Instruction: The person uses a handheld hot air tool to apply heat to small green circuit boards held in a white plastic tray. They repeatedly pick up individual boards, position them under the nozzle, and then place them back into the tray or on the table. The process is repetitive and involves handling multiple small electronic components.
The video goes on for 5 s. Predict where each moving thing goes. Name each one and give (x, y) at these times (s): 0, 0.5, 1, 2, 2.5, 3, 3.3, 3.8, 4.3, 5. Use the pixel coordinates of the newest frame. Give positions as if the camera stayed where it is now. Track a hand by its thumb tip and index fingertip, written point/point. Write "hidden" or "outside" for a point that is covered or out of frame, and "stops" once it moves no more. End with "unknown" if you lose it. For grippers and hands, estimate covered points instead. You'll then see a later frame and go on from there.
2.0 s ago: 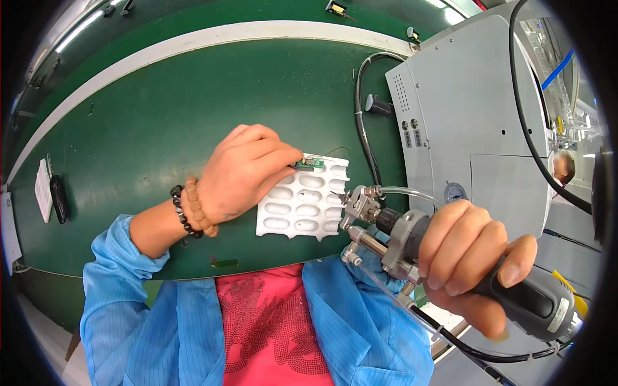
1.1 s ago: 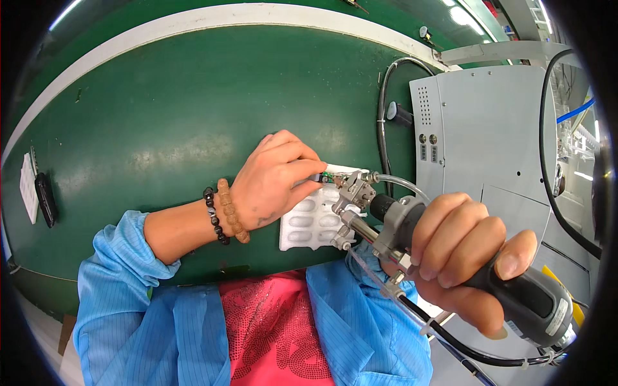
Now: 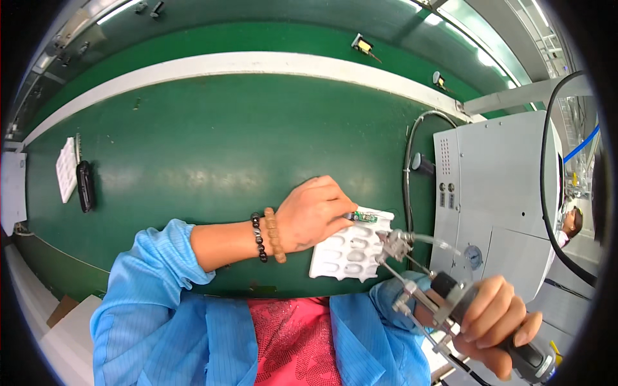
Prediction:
grey handheld power tool with metal nozzle: (468, 307) (481, 315) (489, 308) (487, 317) (475, 288) (465, 277) (461, 277) (457, 277) (455, 269) (485, 306)
small green circuit board assembly: (362, 217) (305, 33) (178, 9) stops
small green circuit board assembly: (363, 44) (363, 44) (359, 38) (373, 222) (372, 223) (368, 224) (367, 224) (367, 223) (362, 227) (345, 127)
left hand: (346, 226)/(353, 210) (289, 48)/(279, 32) (346, 41)/(353, 33) (347, 219)/(360, 208) (352, 231)/(360, 215) (350, 233)/(359, 218) (350, 233)/(359, 218) (350, 232)/(359, 218) (349, 235)/(357, 221) (332, 137)/(327, 122)
right hand: (494, 381)/(516, 338) (484, 371)/(504, 326) (486, 369)/(506, 322) (486, 364)/(509, 313) (482, 359)/(507, 298) (473, 356)/(495, 284) (471, 357)/(493, 287) (468, 359)/(490, 291) (468, 345)/(484, 274) (487, 366)/(506, 324)

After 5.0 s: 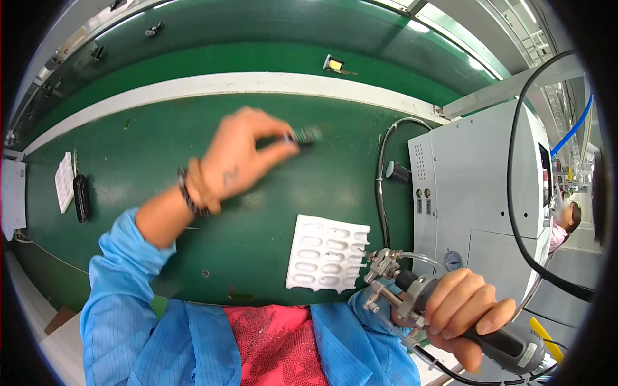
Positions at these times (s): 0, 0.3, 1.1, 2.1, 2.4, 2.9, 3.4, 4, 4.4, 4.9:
grey handheld power tool with metal nozzle: (456, 311) (461, 318) (459, 317) (421, 275) (416, 272) (454, 325) (458, 322) (457, 318) (437, 307) (430, 303)
small green circuit board assembly: (304, 137) (158, 46) stops
small green circuit board assembly: (334, 65) (334, 65) (341, 218) (329, 228) (328, 230) (328, 233) (322, 240) (179, 9) stops
left hand: (293, 148)/(289, 133) (311, 63)/(316, 48) (321, 222)/(329, 207) (323, 242)/(328, 225) (323, 242)/(329, 226) (324, 239)/(328, 223) (324, 230)/(325, 215) (319, 280)/(333, 265) (319, 270)/(330, 259) (319, 269)/(327, 259)
right hand: (462, 377)/(483, 329) (458, 363)/(472, 328) (458, 375)/(479, 332) (429, 363)/(448, 284) (412, 350)/(435, 279) outside/(499, 345) (469, 375)/(485, 324) (455, 360)/(469, 310) (418, 348)/(446, 296) (394, 342)/(427, 280)

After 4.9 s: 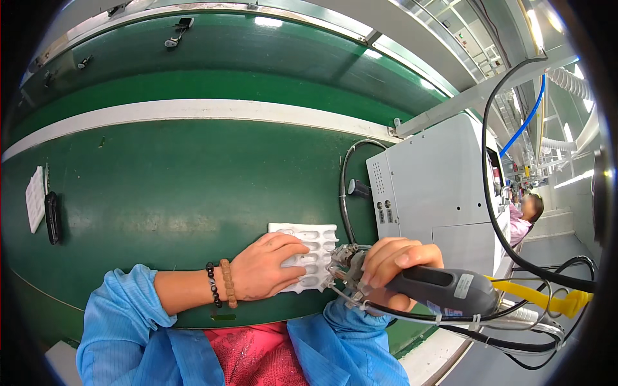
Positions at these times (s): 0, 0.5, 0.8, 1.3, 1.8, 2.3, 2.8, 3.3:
left hand: (296, 282)/(302, 272) (295, 283)/(304, 271) (297, 286)/(312, 263) (294, 284)/(311, 252) stops
right hand: (388, 321)/(404, 261) (375, 310)/(387, 266) (384, 312)/(398, 272) (392, 314)/(409, 273) (396, 313)/(413, 271) (392, 312)/(412, 267) (390, 312)/(410, 266) (395, 318)/(411, 264)

